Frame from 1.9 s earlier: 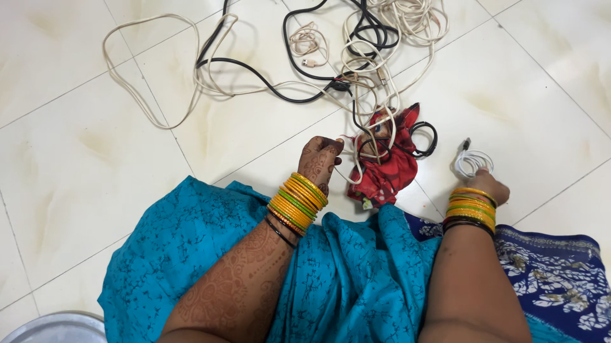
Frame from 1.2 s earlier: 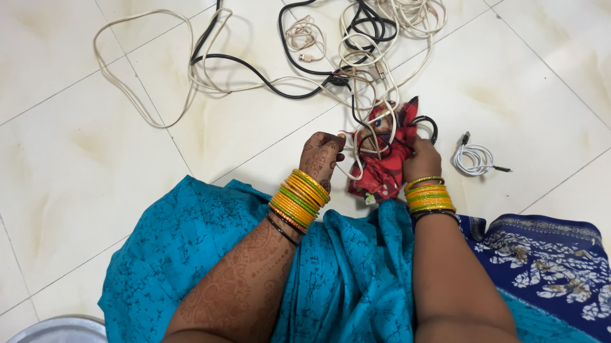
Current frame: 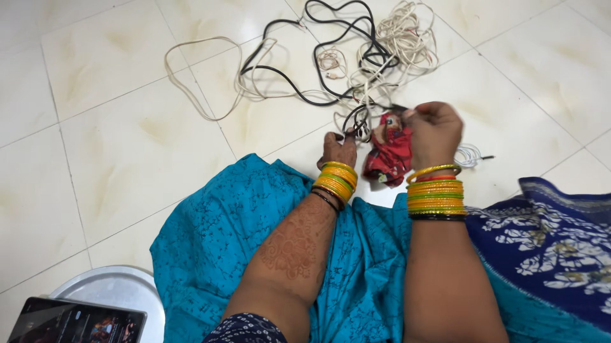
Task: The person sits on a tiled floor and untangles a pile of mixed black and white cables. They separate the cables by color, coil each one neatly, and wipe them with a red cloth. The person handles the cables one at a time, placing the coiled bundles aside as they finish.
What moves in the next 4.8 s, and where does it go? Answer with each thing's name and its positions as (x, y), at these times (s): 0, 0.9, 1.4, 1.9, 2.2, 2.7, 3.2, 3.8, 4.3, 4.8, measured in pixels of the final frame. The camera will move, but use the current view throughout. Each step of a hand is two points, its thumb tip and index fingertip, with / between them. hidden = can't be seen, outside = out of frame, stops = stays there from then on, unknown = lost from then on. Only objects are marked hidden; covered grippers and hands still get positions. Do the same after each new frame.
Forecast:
thin kinked black cable: (390, 107) (373, 124) (352, 118) (372, 117) (362, 121) (354, 119) (359, 116) (369, 112) (373, 116) (369, 105)
long off-white cable: (368, 105) (341, 92) (332, 59) (310, 54) (318, 79) (320, 86) stops
left hand: (351, 132)/(344, 141) (269, 107)/(269, 120) (308, 114)/(306, 113) (227, 90)/(231, 92) (266, 105)/(267, 109) (276, 125)/(268, 125) (265, 117)/(264, 114) (292, 121)/(281, 106) (271, 112)/(273, 111) (267, 92)/(284, 104)
right hand: (414, 111)/(422, 107) (450, 130)/(450, 134) (407, 124)/(410, 127) (477, 120)/(474, 122) (453, 116)/(452, 122) (428, 117)/(430, 123) (449, 113)/(451, 117) (456, 112)/(458, 116) (467, 113)/(469, 115) (460, 110)/(461, 114)

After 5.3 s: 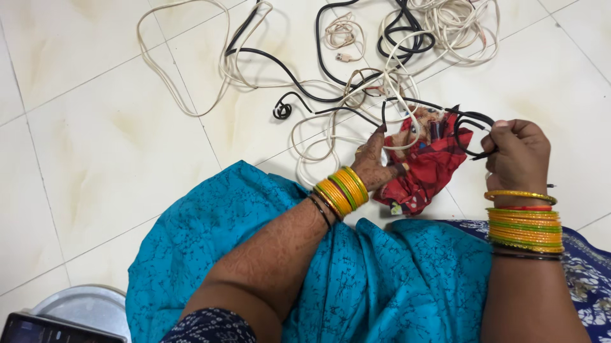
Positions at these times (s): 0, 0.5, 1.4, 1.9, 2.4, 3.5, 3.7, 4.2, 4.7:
thin kinked black cable: (384, 110) (410, 134) (476, 111) (467, 88) (459, 106) (448, 116) (398, 120) (396, 130) (414, 124)
long off-white cable: (334, 119) (334, 119) (314, 96) (316, 101) stops
left hand: (404, 168)/(388, 129) (410, 156)/(411, 141) (267, 96)/(284, 114) (330, 120)/(311, 117) (351, 137)/(335, 109) (377, 129)/(384, 129) (370, 127)/(381, 150) (400, 161)/(401, 160) (395, 127)/(403, 128)
right hand: (499, 124)/(499, 128) (450, 146)/(449, 144) outside outside outside (410, 144)/(421, 109) (395, 156)/(393, 117) (410, 141)/(401, 123) (424, 131)/(410, 125)

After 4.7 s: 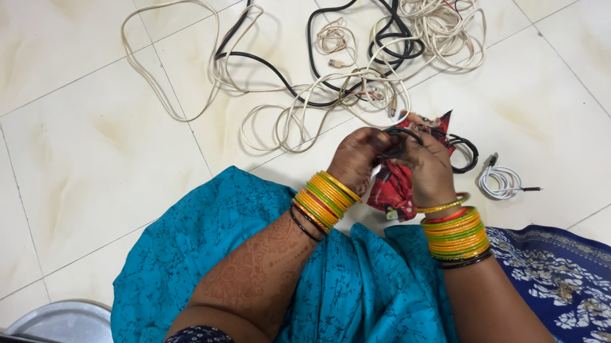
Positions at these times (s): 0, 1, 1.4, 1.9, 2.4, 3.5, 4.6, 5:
thin kinked black cable: (403, 133) (416, 134) (417, 140) (423, 130) (443, 106) (459, 97) (467, 104) (466, 110)
left hand: (385, 137)/(393, 137) (375, 145)/(377, 133) (368, 143)/(375, 139) (390, 165)/(391, 140) (338, 108)/(332, 130) (361, 170)/(379, 153) (368, 156)/(368, 128) (387, 154)/(389, 150)
right hand: (413, 140)/(399, 134) (441, 137)/(431, 139) (465, 130)/(457, 140) (457, 134)/(452, 146) (505, 133)/(503, 128) (387, 150)/(385, 144) (400, 150)/(397, 144) (401, 152)/(395, 143)

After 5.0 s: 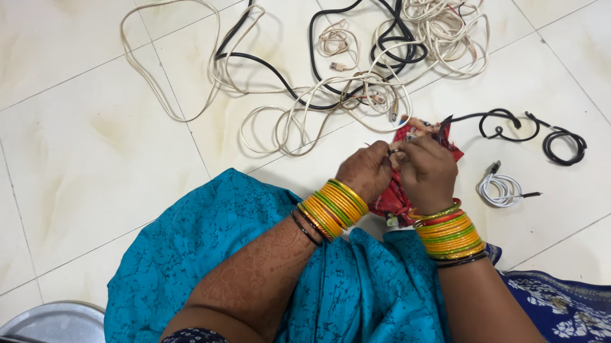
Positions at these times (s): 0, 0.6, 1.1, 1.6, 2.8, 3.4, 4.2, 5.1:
thin kinked black cable: (473, 115) (472, 120) (468, 131) (430, 131) (415, 134) (392, 98) (391, 103) (411, 67)
left hand: (391, 157)/(393, 153) (374, 151)/(374, 145) (382, 164)/(379, 162) (341, 137)/(321, 144) (377, 148)/(354, 157) (284, 105)/(269, 120) (316, 123)/(305, 105) (391, 141)/(396, 121)
right hand: (406, 156)/(400, 146) (411, 153)/(411, 132) (414, 157)/(408, 144) (435, 140)/(438, 127) (435, 137)/(433, 129) (448, 148)/(461, 127) (422, 141)/(428, 119) (440, 139)/(435, 130)

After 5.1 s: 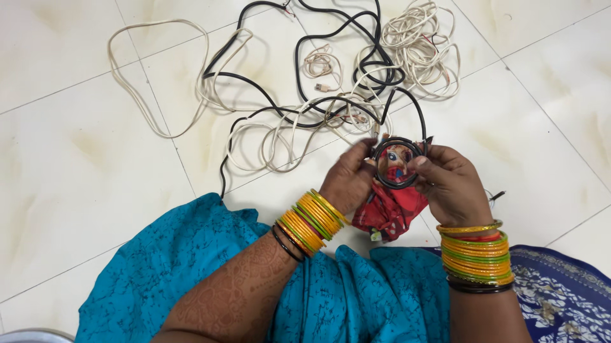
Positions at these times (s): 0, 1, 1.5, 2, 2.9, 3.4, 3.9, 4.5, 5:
thin kinked black cable: (393, 91) (440, 99) (428, 95) (426, 95) (552, 93) (522, 147) (552, 160) (565, 154) (567, 172)
left hand: (376, 160)/(380, 141) (268, 114)/(267, 109) (357, 156)/(367, 151) (364, 185)/(363, 184) (302, 164)/(293, 168) (311, 177)/(310, 175) (365, 213)/(350, 215) (329, 173)/(328, 175) (345, 184)/(349, 184)
right hand: (421, 159)/(417, 150) (454, 158)/(457, 150) (446, 164)/(443, 147) (459, 158)/(460, 145) (574, 152)/(588, 132) (536, 176)/(518, 179) outside (497, 145)/(489, 144) (358, 194)/(357, 190)

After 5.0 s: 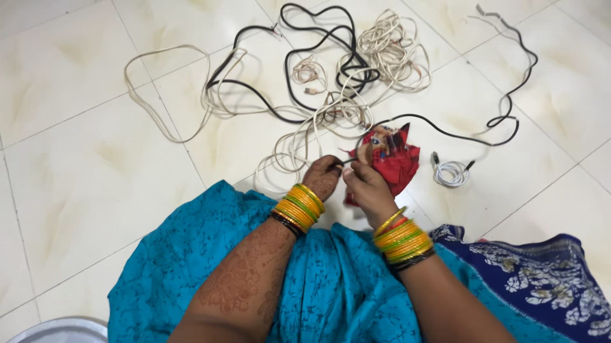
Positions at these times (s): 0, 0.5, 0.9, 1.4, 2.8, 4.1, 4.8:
thin kinked black cable: (511, 133) (518, 120) (504, 108) (502, 103) (530, 104) (498, 106) (482, 154)
red printed cloth: (390, 162) (390, 162) (373, 158) (383, 157) (385, 137) (394, 139) (353, 147)
left hand: (338, 167)/(342, 167) (363, 159)/(369, 150) (335, 148)/(337, 148) (337, 150)/(344, 146) (350, 181)/(355, 173) (332, 164)/(331, 163) (337, 143)/(344, 135)
right hand: (349, 171)/(348, 169) (377, 143)/(371, 140) (380, 148)/(391, 129) (389, 157)/(397, 157) (367, 155)/(368, 144) (384, 152)/(391, 129) (348, 162)/(352, 131)

